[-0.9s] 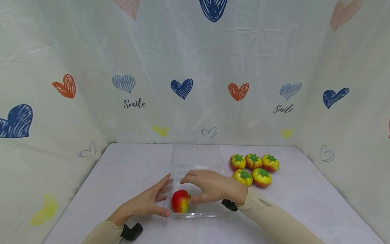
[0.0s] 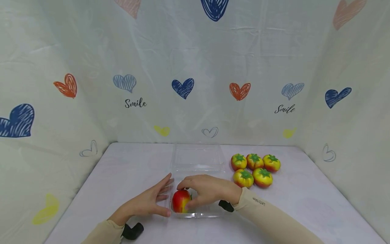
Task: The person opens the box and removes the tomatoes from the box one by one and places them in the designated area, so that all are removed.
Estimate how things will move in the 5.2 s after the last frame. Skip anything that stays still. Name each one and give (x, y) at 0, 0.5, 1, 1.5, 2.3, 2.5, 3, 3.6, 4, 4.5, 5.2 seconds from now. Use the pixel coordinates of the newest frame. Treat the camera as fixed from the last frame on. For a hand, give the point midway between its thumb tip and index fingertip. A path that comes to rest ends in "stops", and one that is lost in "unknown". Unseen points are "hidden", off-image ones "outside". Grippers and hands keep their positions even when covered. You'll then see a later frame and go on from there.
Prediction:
red and yellow tomato: (182, 201) (183, 201) (194, 193) (189, 194) (191, 193) (190, 192) (192, 194) (192, 194) (191, 194) (192, 193) (195, 182)
right hand: (179, 202) (180, 201) (190, 194) (185, 193) (184, 193) (183, 194) (186, 197) (185, 196) (185, 197) (185, 195) (189, 186)

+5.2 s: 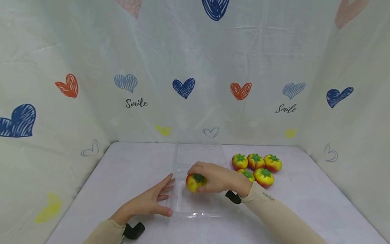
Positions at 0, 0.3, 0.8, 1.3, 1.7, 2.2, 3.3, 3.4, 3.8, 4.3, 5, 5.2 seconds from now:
red and yellow tomato: (196, 182) (199, 180) (206, 179) (211, 178) (214, 177) (222, 177) (242, 175) (244, 175) (251, 173) (259, 171) (267, 170) (270, 169)
right hand: (190, 186) (193, 183) (200, 182) (205, 180) (208, 180) (216, 179) (237, 175) (238, 175) (246, 173) (254, 170) (263, 168) (265, 168)

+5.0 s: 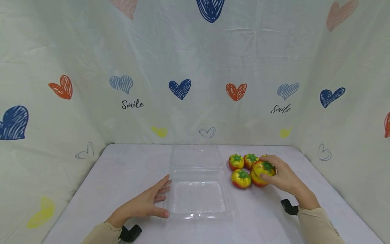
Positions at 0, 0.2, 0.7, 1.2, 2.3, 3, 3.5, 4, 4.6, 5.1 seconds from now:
red and yellow tomato: (263, 169) (266, 169) (270, 169) (276, 169) (280, 174) (280, 175) (279, 176) stops
right hand: (259, 168) (261, 168) (266, 167) (272, 166) (276, 172) (275, 173) stops

